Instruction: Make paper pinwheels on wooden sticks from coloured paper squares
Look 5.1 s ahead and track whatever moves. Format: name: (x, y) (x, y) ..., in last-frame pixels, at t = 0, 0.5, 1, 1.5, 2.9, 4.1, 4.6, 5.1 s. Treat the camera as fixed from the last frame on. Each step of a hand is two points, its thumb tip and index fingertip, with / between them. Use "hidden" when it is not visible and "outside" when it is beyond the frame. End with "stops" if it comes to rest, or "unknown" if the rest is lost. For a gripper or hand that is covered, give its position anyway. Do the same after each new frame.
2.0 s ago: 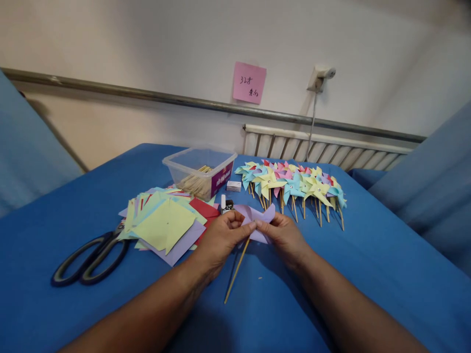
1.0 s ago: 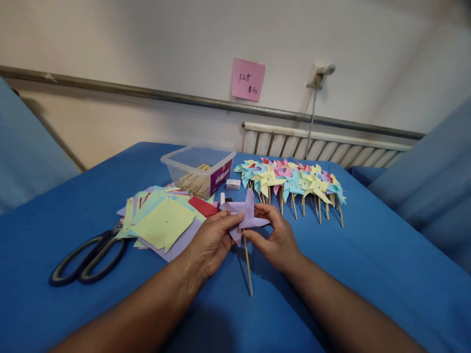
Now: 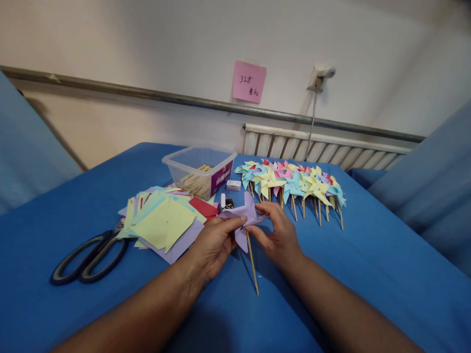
purple paper pinwheel on a wooden stick: (245, 219) (243, 215) (245, 219) (247, 220) (245, 208) (241, 210) (243, 215) (244, 215)
left hand: (249, 216)/(251, 211) (246, 212)/(246, 208) (252, 219)/(252, 215) (254, 220)/(253, 216) (244, 209)/(247, 218) (244, 208)/(247, 210) (248, 213)/(249, 214) (247, 212)/(245, 217)
right hand: (248, 228)/(254, 207) (262, 218)/(260, 207) (260, 220)/(252, 218) (257, 219)/(260, 222) (248, 226)/(250, 230) (244, 230)/(246, 233) (250, 226)/(257, 219) (250, 224)/(255, 221)

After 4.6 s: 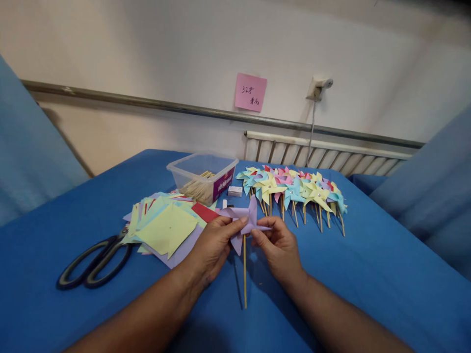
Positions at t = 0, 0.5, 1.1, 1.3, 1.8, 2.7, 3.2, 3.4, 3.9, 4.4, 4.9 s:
purple paper pinwheel on a wooden stick: (246, 221) (246, 221) (251, 233) (252, 233) (254, 243) (252, 248) (251, 239) (236, 219) (245, 215) stops
left hand: (250, 219)/(252, 220) (249, 218)/(248, 223) (256, 227)/(255, 232) (256, 227)/(258, 231) (261, 237)/(262, 237) (258, 239)/(259, 238) (256, 229)/(255, 232) (240, 213)/(239, 218) (238, 209)/(244, 214) (239, 207)/(245, 216) (245, 213)/(245, 218)
right hand: (253, 232)/(259, 225) (252, 230)/(257, 227) (260, 226)/(264, 230) (261, 225)/(265, 232) (271, 215)/(268, 220) (281, 220)/(273, 232) (277, 209)/(266, 220) (252, 230)/(252, 237) (242, 244)/(241, 253) (248, 245)/(243, 256) (245, 248)/(241, 258)

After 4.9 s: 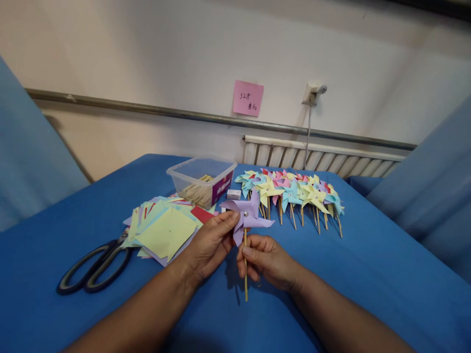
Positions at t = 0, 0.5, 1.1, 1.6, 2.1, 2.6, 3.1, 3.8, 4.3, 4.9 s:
purple paper pinwheel on a wooden stick: (245, 217) (243, 217) (244, 216) (243, 216) (242, 214) (239, 212) (239, 206) (334, 197) stops
left hand: (243, 216)/(243, 221) (241, 215)/(238, 218) (234, 210)/(239, 216) (240, 214)/(239, 219) (240, 214)/(235, 217) (237, 212)/(232, 212) (237, 209)/(233, 207) (248, 222)/(248, 219) (255, 231)/(254, 230) (263, 246)/(260, 244)
right hand: (243, 250)/(240, 260) (239, 249)/(236, 258) (240, 245)/(234, 255) (238, 244)/(235, 255) (235, 250)/(237, 253) (234, 249)/(238, 250) (233, 244)/(240, 246) (332, 224)/(332, 231) (333, 221)/(332, 226) (335, 223)/(335, 226)

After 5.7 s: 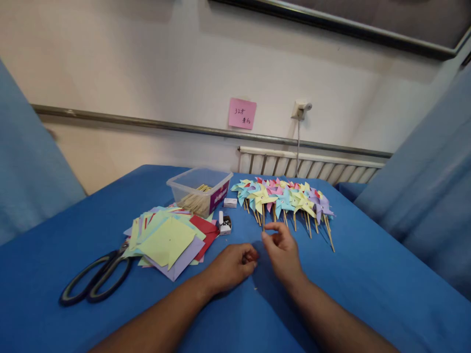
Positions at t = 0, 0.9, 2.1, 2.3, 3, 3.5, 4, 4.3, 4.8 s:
yellow paper square with diagonal cuts: (168, 241) (173, 233) (220, 215) (247, 233) (250, 224) (249, 225) (248, 228) (250, 231) (250, 232)
left hand: (258, 265)/(261, 265) (191, 244)/(186, 237) (215, 221)/(219, 218) (234, 240)/(243, 244) (242, 235)/(237, 240) (239, 235)/(233, 243) (238, 235)/(230, 239) (241, 238)/(236, 243) (240, 243)/(233, 248)
right hand: (263, 233)/(265, 229) (238, 240)/(239, 245) (244, 231)/(229, 248) (260, 221)/(239, 226) (253, 224)/(249, 221) (254, 225)/(249, 222) stops

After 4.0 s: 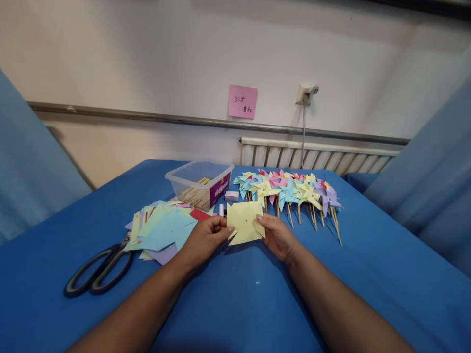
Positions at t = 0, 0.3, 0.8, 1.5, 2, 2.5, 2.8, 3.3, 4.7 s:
yellow paper square with diagonal cuts: (246, 222) (248, 225) (248, 226) (244, 229) (240, 239) (240, 238) (239, 235) (239, 237) (239, 232)
left hand: (236, 228)/(229, 233) (239, 232)/(235, 237) (239, 237)/(231, 241) (237, 237)/(234, 240) (233, 226)/(228, 225) (226, 222)/(224, 220) (223, 220)/(225, 214) (230, 222)/(227, 219) (240, 228)/(245, 225)
right hand: (257, 218)/(248, 217) (253, 219)/(249, 217) (254, 218)/(250, 217) (250, 222)/(248, 220) (244, 230)/(241, 228) (242, 231)/(241, 230) (243, 229)/(243, 229) (243, 229)/(241, 227) (248, 223)/(245, 219)

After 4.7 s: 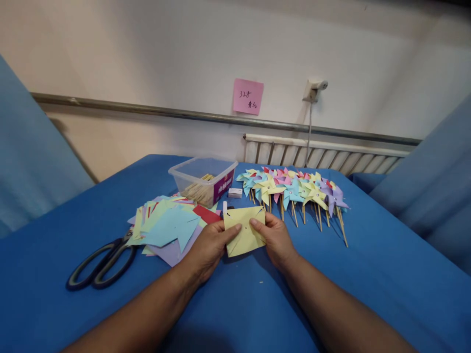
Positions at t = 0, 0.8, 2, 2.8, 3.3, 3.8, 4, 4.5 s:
yellow paper square with diagonal cuts: (244, 229) (231, 217) (235, 220) (235, 222) (240, 225) (243, 244) (242, 238) (243, 229)
left hand: (245, 226)/(249, 223) (232, 218)/(238, 211) (241, 224)/(243, 214) (246, 228)/(244, 218) (243, 229)/(245, 221) (248, 246)/(250, 242) (246, 238)/(247, 234) (244, 229)/(238, 233)
right hand: (253, 221)/(249, 216) (241, 241)/(233, 235) (247, 230)/(248, 236) (246, 230)/(248, 236) (259, 215)/(263, 207) (240, 242)/(244, 231) (243, 232)/(248, 225) (249, 225)/(253, 221)

